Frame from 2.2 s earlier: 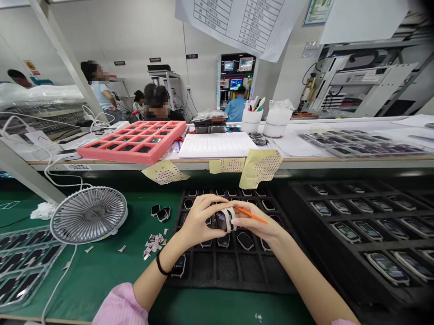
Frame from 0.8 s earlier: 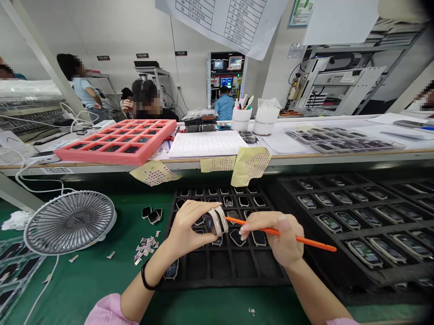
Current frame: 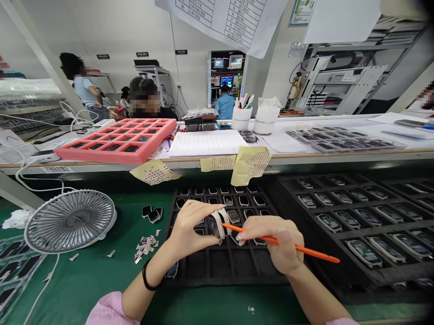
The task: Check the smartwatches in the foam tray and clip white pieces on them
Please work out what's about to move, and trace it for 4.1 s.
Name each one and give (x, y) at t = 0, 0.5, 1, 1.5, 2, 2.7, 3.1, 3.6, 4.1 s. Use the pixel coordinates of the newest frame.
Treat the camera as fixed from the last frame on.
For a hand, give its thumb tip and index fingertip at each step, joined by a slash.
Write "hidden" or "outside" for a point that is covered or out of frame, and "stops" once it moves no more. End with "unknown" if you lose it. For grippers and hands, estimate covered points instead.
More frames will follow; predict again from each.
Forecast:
orange stick tool: (281, 243) (282, 243) (296, 244) (293, 244) (287, 246) (295, 246) (294, 243) stops
right hand: (279, 230)/(239, 242) (275, 228)/(241, 240) (292, 226)/(253, 241) (284, 226)/(250, 239) (280, 229)/(244, 244) (285, 227)/(250, 242) (288, 224)/(251, 240) (282, 222)/(250, 239) (281, 220)/(249, 237)

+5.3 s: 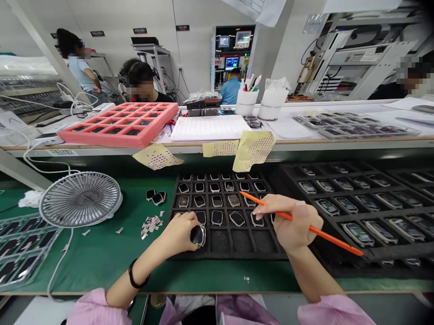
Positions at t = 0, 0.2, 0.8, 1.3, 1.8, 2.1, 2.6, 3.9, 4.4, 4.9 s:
orange stick tool: (302, 223) (290, 226) (260, 239) (242, 254) (195, 242) (128, 226) hidden hidden hidden hidden
stack of four silver smartwatches: hidden hidden hidden hidden hidden hidden (183, 183) hidden (213, 174) (226, 175)
left hand: (196, 241)/(201, 227) (201, 246)/(203, 231) (198, 249)/(199, 238) (205, 270)/(206, 275) (182, 257)/(185, 268) (127, 231)/(129, 231) (188, 186)/(189, 182) unknown
right hand: (298, 205)/(260, 213) (276, 208)/(251, 220) (250, 227)/(239, 238) (231, 245)/(221, 247) (201, 262)/(190, 243) (212, 271)/(201, 253) (242, 267)/(233, 253) (239, 252)/(232, 246) (236, 251)/(231, 247) unknown

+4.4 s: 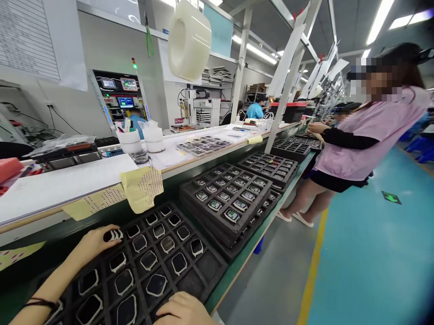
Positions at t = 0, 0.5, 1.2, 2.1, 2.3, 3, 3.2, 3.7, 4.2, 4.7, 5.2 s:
stack of four silver smartwatches: (113, 236) (134, 226) outside outside outside outside outside outside outside outside outside
left hand: (122, 237)/(121, 229) (133, 232)/(138, 225) outside/(93, 303) outside outside outside outside outside outside outside outside

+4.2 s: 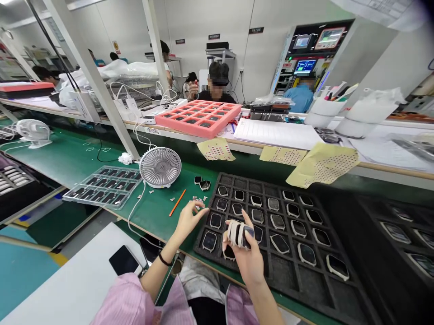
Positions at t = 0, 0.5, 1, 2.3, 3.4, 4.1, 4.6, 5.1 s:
stack of four silver smartwatches: (240, 234) (241, 226) (240, 226) (238, 224) (241, 225) (237, 227) (242, 226) (233, 224)
left hand: (209, 213)/(206, 211) (205, 207)/(204, 208) (231, 216)/(234, 210) (190, 213)/(192, 212) (197, 217)/(198, 215) (228, 216)/(227, 219) (230, 227)/(238, 220) (198, 202)/(198, 201)
right hand: (245, 230)/(244, 211) (246, 220)/(244, 205) (243, 224)/(248, 209) (242, 221)/(242, 206) (245, 221)/(244, 210) (241, 223)/(241, 212) (242, 225)/(244, 214) (235, 220)/(235, 211)

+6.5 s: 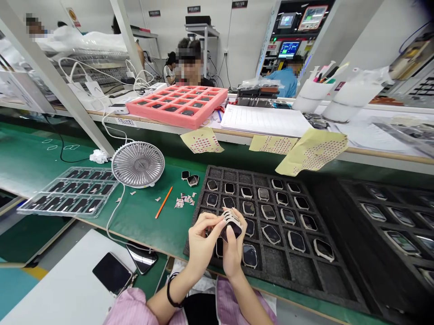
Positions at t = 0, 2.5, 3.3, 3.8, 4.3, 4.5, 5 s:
stack of four silver smartwatches: (231, 226) (263, 239) (243, 174) (233, 174) (236, 174) (236, 173) (243, 172)
right hand: (230, 227)/(234, 212) (255, 242)/(252, 226) (233, 172)/(236, 172) (230, 165)/(228, 166) (231, 173)/(232, 171) (230, 172)/(231, 171) (239, 167)/(238, 172)

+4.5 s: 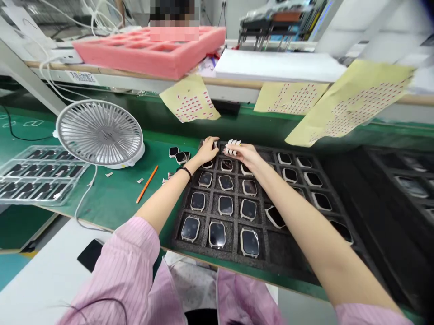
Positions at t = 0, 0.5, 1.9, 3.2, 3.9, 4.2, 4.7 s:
stack of four silver smartwatches: (233, 147) (241, 145) hidden hidden hidden hidden hidden
small stack of silver smartwatches: hidden hidden hidden (313, 169) (290, 164) (235, 181) (208, 184)
left hand: (215, 150)/(221, 138) (244, 153)/(251, 138) (292, 159)/(292, 153) (311, 175)/(318, 170) (286, 178)/(297, 157) (229, 188)/(243, 168) (173, 184)/(174, 182)
right hand: (226, 147)/(227, 146) (237, 139)/(235, 146) (247, 173)/(246, 163) (241, 204)/(236, 188) (306, 158)/(299, 150) (227, 185)/(226, 168) (208, 173)/(199, 170)

